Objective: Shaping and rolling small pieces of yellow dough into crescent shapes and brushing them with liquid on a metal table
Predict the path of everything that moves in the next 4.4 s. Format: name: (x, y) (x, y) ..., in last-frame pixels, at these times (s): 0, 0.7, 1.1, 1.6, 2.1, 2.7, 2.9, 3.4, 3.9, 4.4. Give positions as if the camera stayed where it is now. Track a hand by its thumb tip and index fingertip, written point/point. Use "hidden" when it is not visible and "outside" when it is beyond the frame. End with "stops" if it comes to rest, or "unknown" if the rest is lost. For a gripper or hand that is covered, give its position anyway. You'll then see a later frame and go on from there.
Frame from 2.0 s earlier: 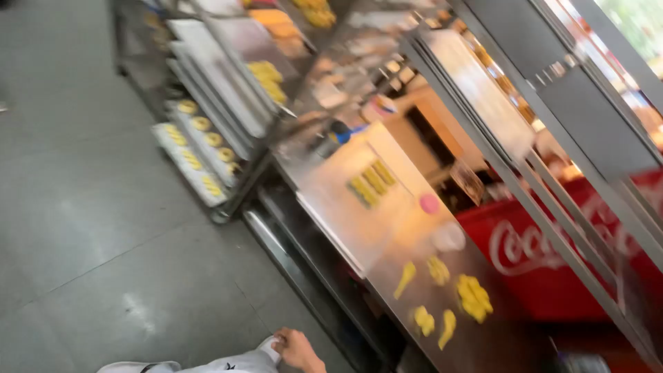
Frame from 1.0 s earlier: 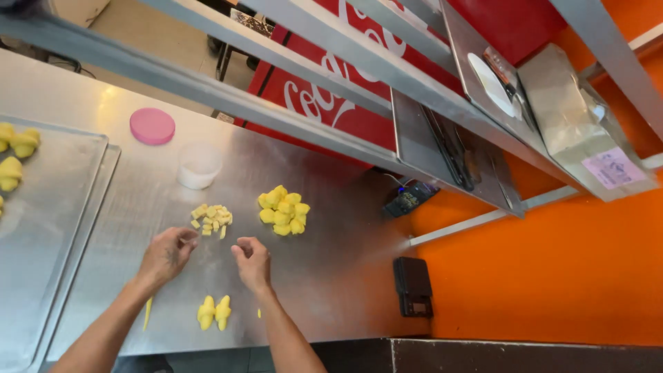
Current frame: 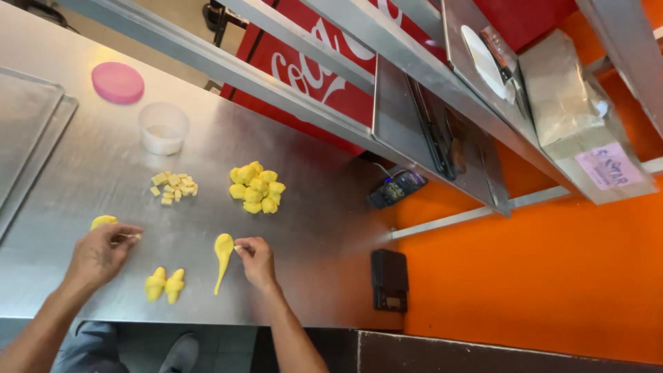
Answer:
yellow dough piece: (103, 224) (107, 236) (113, 234) (107, 241) (105, 222) (102, 246) (103, 249) (102, 252) (101, 249) (108, 235)
small pale cheese piece: (136, 236) (109, 223) hidden hidden hidden hidden hidden hidden hidden hidden
left hand: (136, 237)/(142, 231) (102, 234)/(112, 226) (106, 231)/(114, 225) (110, 228)/(114, 221) (124, 235)/(110, 236) (148, 191)/(127, 208) (148, 201)/(126, 213) (148, 196)/(130, 207) (148, 196)/(127, 209) (124, 193)/(126, 196)
right hand: (237, 247)/(234, 242) (227, 246)/(227, 238) (233, 242)/(233, 239) (231, 241)/(226, 229) (226, 251)/(218, 247) (204, 211)/(218, 222) (197, 215)/(212, 227) (201, 207)/(213, 219) (201, 205)/(214, 219) (223, 212)/(227, 214)

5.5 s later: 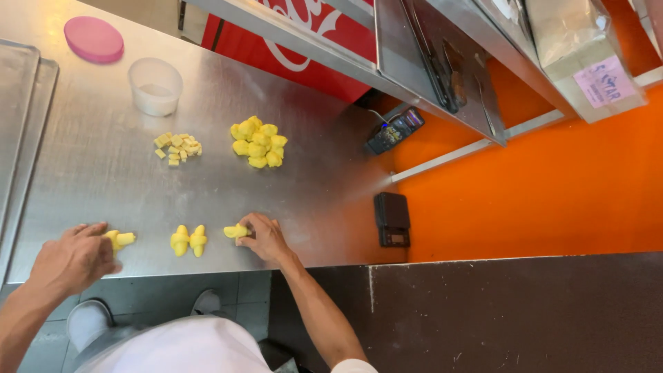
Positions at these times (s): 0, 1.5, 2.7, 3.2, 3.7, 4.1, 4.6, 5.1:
yellow dough piece: (118, 240) (152, 245) outside hidden hidden hidden hidden hidden
yellow dough piece: (236, 231) (208, 245) outside outside hidden hidden hidden hidden
yellow dough crescent: (180, 240) (171, 244) outside hidden hidden hidden hidden hidden
yellow dough crescent: (198, 240) (190, 244) outside outside hidden hidden hidden hidden
yellow dough piece: hidden hidden hidden hidden hidden (273, 198) (204, 232) hidden
left hand: (117, 265)/(101, 261) (158, 246)/(147, 243) outside outside (139, 143)/(138, 132) (238, 145)/(248, 132) (143, 222)/(134, 198) (153, 204)/(131, 206)
right hand: (239, 243)/(243, 230) (207, 246)/(213, 239) outside outside (255, 136)/(261, 128) (271, 197)/(277, 195) (190, 223)/(211, 224) (182, 204)/(205, 220)

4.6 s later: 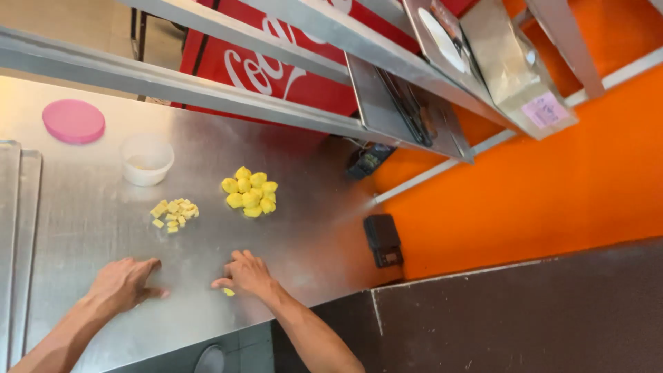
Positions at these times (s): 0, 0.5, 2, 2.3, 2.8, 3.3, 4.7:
yellow dough piece: hidden hidden (155, 304) (154, 273) (161, 294) (159, 299) (151, 294)
yellow dough piece: (228, 291) hidden (243, 291) (229, 282) (237, 294) (239, 296) (239, 274)
left hand: (166, 294)/(152, 272) (175, 275)/(154, 282) (178, 316)/(161, 283) (175, 240)/(148, 207) (170, 290)/(170, 258) (166, 311)/(165, 277) (165, 292)/(163, 278)
right hand: (214, 286)/(232, 281) (208, 272)/(231, 281) (227, 308)/(228, 278) (214, 258)/(213, 235) (229, 294)/(223, 267) (238, 305)/(232, 280) (233, 270)/(230, 255)

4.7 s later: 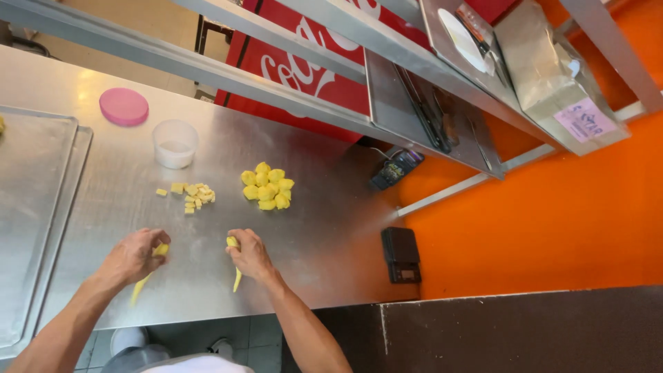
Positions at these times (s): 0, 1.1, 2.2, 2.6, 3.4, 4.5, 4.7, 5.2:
yellow dough piece: (235, 254) (216, 249) (222, 246) (221, 249) (220, 252) (220, 242) (220, 242) (223, 255)
small pale cheese piece: (161, 192) (161, 192) (161, 192) (161, 192) (161, 192) (161, 199) (148, 241) hidden
small pale cheese piece: hidden hidden hidden hidden hidden (192, 204) (196, 222) hidden
left hand: (166, 260)/(167, 246) (164, 221)/(158, 229) (145, 299)/(126, 289) (143, 295)/(133, 295) (129, 341)/(143, 312) (157, 201)/(158, 200) (140, 248)/(143, 245) (151, 250)/(144, 253)
right hand: (230, 248)/(230, 234) (188, 212)/(196, 206) (222, 285)/(229, 291) (219, 283)/(224, 284) (215, 308)/(211, 303) (190, 209)/(194, 207) (194, 225)/(197, 226) (232, 246)/(228, 250)

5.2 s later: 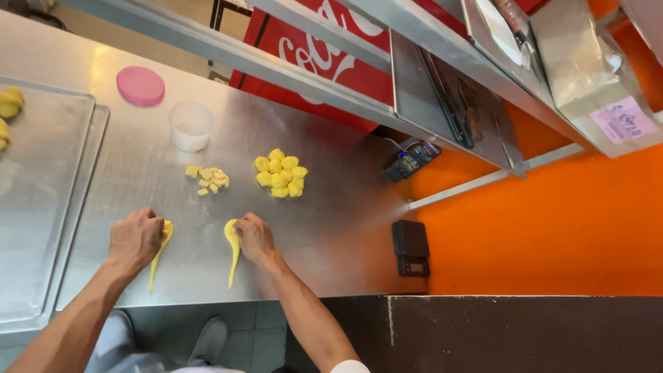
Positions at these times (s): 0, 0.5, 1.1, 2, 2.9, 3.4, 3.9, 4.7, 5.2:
yellow dough piece: (164, 238) (165, 247) (162, 250) (166, 248) (165, 254) (163, 244) (167, 245) (153, 280) (167, 303)
yellow dough piece: (233, 239) (234, 244) (234, 249) (239, 249) (239, 247) (234, 240) (235, 246) (231, 280) (231, 299)
left hand: (163, 231)/(156, 233) (167, 233)/(165, 232) (195, 205)/(184, 210) (200, 205)/(188, 214) (199, 204)/(184, 214) (182, 193)/(186, 206) (163, 248)/(169, 232) (149, 280)/(146, 268) (162, 316)/(167, 301)
right hand: (242, 230)/(238, 234) (231, 233)/(235, 231) (204, 206)/(211, 205) (211, 203)/(222, 211) (210, 196)/(221, 207) (217, 203)/(221, 206) (238, 247)/(238, 228) (235, 291)/(237, 278) (236, 307)/(237, 294)

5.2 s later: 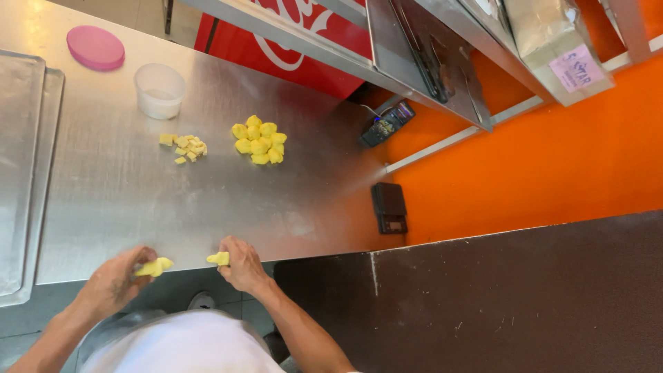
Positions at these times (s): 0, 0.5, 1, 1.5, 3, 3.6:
yellow dough piece: (153, 267) (193, 236) (191, 246) hidden (192, 232) (192, 232)
yellow dough piece: (220, 258) (213, 235) (204, 242) hidden (209, 232) (209, 232)
yellow dough piece: hidden hidden hidden (279, 153) hidden (255, 200)
left hand: (150, 279)/(153, 265) (189, 240)/(187, 230) (178, 250)/(185, 229) (253, 162)/(260, 146) (161, 206)/(144, 204) (153, 166)/(125, 142)
right hand: (225, 266)/(225, 253) (217, 233)/(222, 227) (204, 246)/(212, 239) (278, 165)/(277, 160) (238, 202)/(247, 204) (257, 178)/(276, 165)

